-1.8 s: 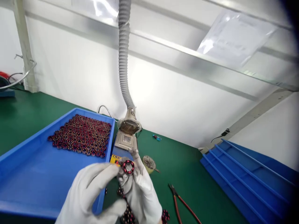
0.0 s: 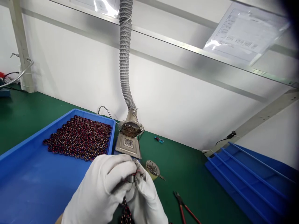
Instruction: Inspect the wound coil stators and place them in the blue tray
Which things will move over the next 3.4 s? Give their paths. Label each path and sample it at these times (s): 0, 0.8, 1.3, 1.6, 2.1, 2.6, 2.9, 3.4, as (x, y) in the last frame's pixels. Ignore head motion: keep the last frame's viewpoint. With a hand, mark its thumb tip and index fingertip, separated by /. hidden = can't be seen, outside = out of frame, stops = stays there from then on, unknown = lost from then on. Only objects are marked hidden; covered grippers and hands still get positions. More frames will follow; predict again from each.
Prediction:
wound coil stator: (131, 177) (127, 174) (128, 172) (131, 174) (129, 176) (129, 178) (127, 180) (129, 178)
left hand: (127, 176)/(136, 166) (116, 167)/(120, 170) (111, 160)/(115, 160) (124, 181)/(135, 165) (117, 173)/(121, 165) (115, 175)/(120, 166) (114, 172)/(117, 176) (116, 173)/(118, 184)
right hand: (135, 176)/(134, 163) (128, 164)/(125, 163) (134, 175)/(129, 164) (139, 175)/(135, 168) (132, 164)/(124, 164) (132, 165)/(129, 166) (130, 170)/(128, 167) (138, 166)/(132, 171)

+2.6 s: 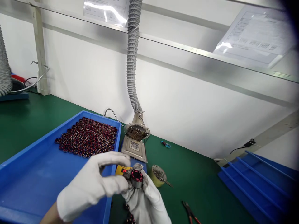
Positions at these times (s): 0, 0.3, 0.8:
left hand: (123, 175)/(128, 166) (122, 171)/(125, 175) (124, 172)/(127, 182)
right hand: (139, 167)/(136, 168) (136, 172)/(134, 169) (145, 169)/(138, 173)

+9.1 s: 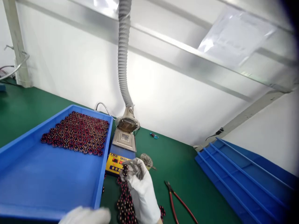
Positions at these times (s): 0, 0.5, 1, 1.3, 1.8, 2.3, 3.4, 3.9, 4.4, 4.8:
wound coil stator: (126, 170) (139, 173) (134, 163) (131, 163) (129, 162) (126, 163) (129, 167) (129, 168) (131, 169) (132, 164)
right hand: (125, 170)/(129, 166) (143, 170)/(141, 171) (133, 160)/(133, 154) (132, 152)/(126, 154) (129, 153)/(125, 156) (130, 156)/(126, 156) (129, 156)/(129, 157) (129, 159)/(131, 159) (135, 157)/(135, 161) (139, 155)/(136, 163)

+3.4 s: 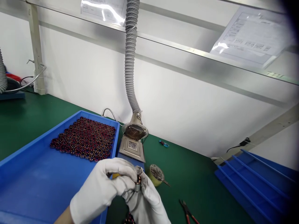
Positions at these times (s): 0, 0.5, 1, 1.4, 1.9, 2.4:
left hand: (132, 182)/(137, 184) (130, 184)/(137, 189) (131, 183)/(139, 187) (126, 178)/(125, 187) (129, 165)/(129, 165) (125, 164)/(122, 160)
right hand: (138, 169)/(137, 170) (138, 173)/(140, 173) (144, 171)/(144, 176) (148, 170)/(146, 179) (128, 187)/(133, 200) (129, 183)/(134, 209)

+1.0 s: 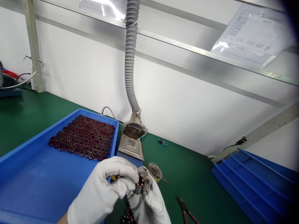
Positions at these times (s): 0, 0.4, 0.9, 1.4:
wound coil stator: (139, 184) (140, 180) (134, 180) (135, 182)
left hand: (130, 182)/(138, 185) (125, 177)/(124, 185) (128, 164)/(129, 164) (124, 163)/(121, 159)
right hand: (144, 169)/(143, 174) (148, 168)/(145, 177) (127, 185)/(132, 198) (128, 182)/(133, 207)

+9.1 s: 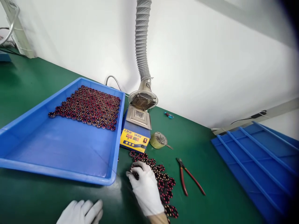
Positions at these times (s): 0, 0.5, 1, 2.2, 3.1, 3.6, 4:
wound coil stator: (135, 175) (162, 141) (158, 146) (154, 149) (151, 142) (143, 140) (139, 137)
right hand: (131, 171)/(130, 173) (167, 148)/(169, 128) (160, 158)/(162, 137) (162, 143)/(159, 147) (149, 140)/(146, 129) (146, 140)/(138, 130) (148, 143)/(140, 130)

